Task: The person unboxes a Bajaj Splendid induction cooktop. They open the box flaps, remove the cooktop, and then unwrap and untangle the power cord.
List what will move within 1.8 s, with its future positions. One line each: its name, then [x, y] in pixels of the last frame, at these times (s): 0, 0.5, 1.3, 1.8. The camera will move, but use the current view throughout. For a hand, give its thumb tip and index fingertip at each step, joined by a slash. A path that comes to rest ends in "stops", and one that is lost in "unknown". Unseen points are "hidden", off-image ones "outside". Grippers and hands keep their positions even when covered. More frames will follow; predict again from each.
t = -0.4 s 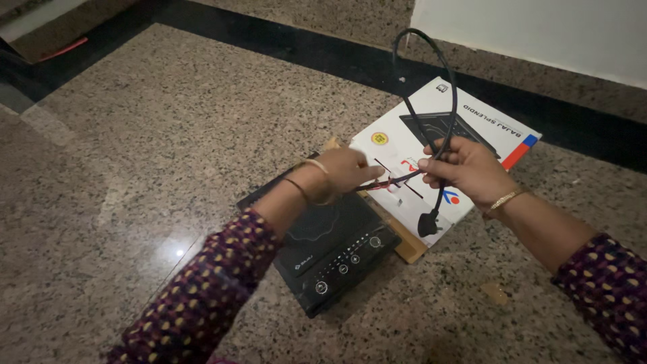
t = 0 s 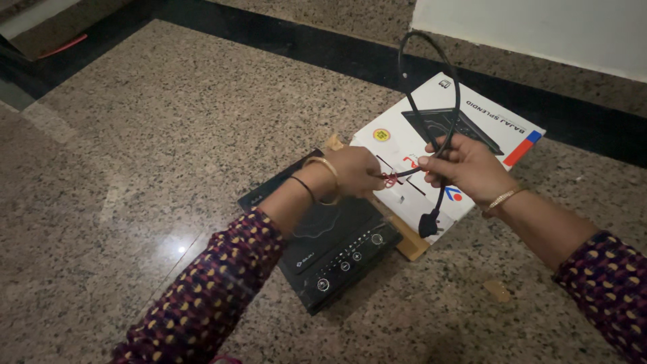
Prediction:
black power cord with plug: [441, 145] [434, 143] [417, 149] [384, 112]
red twist tie: [388, 179] [389, 175] [391, 169] [369, 105]
left hand: [383, 188]/[372, 187] [377, 192]/[377, 164] [384, 181]/[379, 167] [351, 120]/[359, 107]
right hand: [424, 161]/[428, 154] [417, 161]/[420, 153] [417, 177]/[420, 186] [421, 207]/[429, 202]

